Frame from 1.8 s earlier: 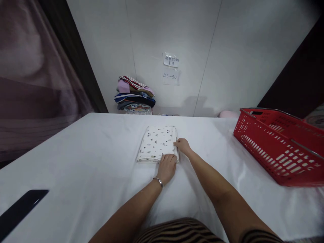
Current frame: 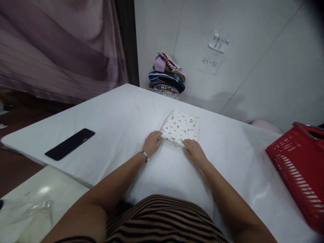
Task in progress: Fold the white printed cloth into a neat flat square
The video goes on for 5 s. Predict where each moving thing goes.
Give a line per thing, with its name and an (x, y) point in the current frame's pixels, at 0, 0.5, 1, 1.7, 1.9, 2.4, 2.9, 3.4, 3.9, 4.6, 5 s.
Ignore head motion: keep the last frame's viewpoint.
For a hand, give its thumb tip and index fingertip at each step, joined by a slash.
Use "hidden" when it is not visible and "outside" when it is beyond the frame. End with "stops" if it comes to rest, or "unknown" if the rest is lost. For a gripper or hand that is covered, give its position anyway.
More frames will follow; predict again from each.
left hand: (161, 138)/(163, 133) (160, 137)/(163, 133) (158, 136)/(161, 134) (161, 139)/(165, 133) (164, 142)/(171, 139) (168, 137)/(170, 139) (174, 137)/(174, 131) (173, 136)/(174, 130) (177, 126)/(175, 120) (177, 126)/(175, 121) (177, 128)/(175, 123)
right hand: (185, 149)/(182, 141) (187, 148)/(182, 142) (187, 148)/(182, 143) (187, 148)/(182, 143) (188, 149)/(183, 143) (188, 150)/(183, 144) (181, 145)/(182, 135) (184, 127)/(192, 124) (183, 126)/(191, 123) (188, 122)/(193, 119) (192, 145)/(195, 138)

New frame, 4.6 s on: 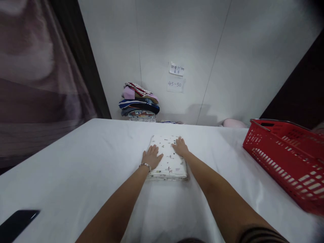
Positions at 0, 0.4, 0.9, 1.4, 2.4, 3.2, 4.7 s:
left hand: (162, 154)/(158, 147) (163, 156)/(160, 150) (174, 177)/(174, 173) (185, 176)/(185, 172) (185, 178)/(186, 172) (185, 173)/(186, 172) (185, 173)/(184, 172)
right hand: (172, 144)/(176, 139) (183, 170)/(184, 160) (192, 176)/(190, 169) (189, 172)/(190, 178) stops

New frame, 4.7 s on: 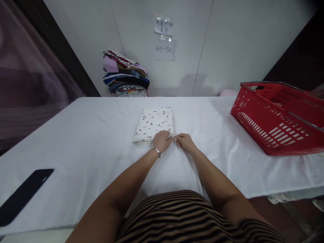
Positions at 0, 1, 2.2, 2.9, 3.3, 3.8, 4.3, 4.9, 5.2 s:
left hand: (171, 138)/(170, 137) (171, 139)/(170, 138) (137, 143)/(139, 138) (138, 143)/(140, 138) (132, 143)/(138, 139) (136, 137)/(139, 133) (149, 135)/(147, 128) (150, 129)/(148, 123) (152, 126)/(148, 120)
right hand: (176, 138)/(175, 140) (173, 140)/(176, 142) (167, 143)/(162, 137) (167, 143)/(162, 137) (168, 143)/(162, 138) (168, 143)/(161, 138) (149, 131)/(150, 121) (157, 125)/(163, 118) (157, 122)/(162, 116)

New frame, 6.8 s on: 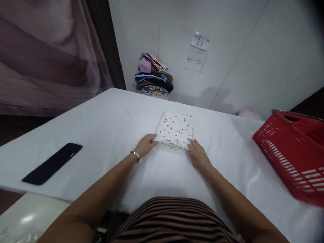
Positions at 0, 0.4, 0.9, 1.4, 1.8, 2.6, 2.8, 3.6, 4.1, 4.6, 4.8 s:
left hand: (157, 142)/(157, 136) (164, 143)/(166, 140) (164, 141)/(166, 142) (163, 140)/(166, 142) (165, 142)/(167, 141) (165, 141)/(167, 141) (165, 141)/(167, 141) (168, 141)/(168, 142) (168, 141)/(169, 142) (169, 143)/(170, 143) (168, 144)/(170, 142)
right hand: (191, 154)/(187, 145) (184, 149)/(180, 145) (176, 143)/(173, 144) stops

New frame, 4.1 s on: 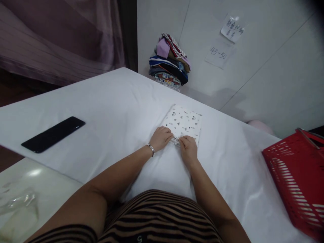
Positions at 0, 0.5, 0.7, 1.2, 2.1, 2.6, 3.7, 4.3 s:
left hand: (173, 136)/(174, 138) (173, 139)/(174, 138) (173, 139)/(174, 138) (174, 137)/(172, 139) (170, 137)/(170, 137) (168, 136)/(169, 135) (159, 135)/(164, 136) (166, 136)/(167, 138)

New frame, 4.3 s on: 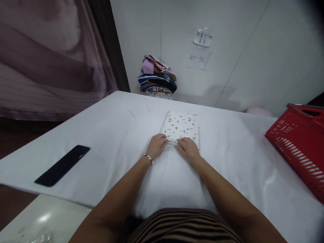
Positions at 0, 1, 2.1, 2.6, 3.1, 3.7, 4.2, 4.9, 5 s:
left hand: (167, 142)/(168, 143) (161, 141)/(165, 137) (171, 141)/(172, 143) (172, 144)/(173, 145) (175, 143)/(176, 144) (173, 143)/(175, 143) (173, 143)/(175, 145) (161, 141)/(162, 139) (160, 141)/(162, 139)

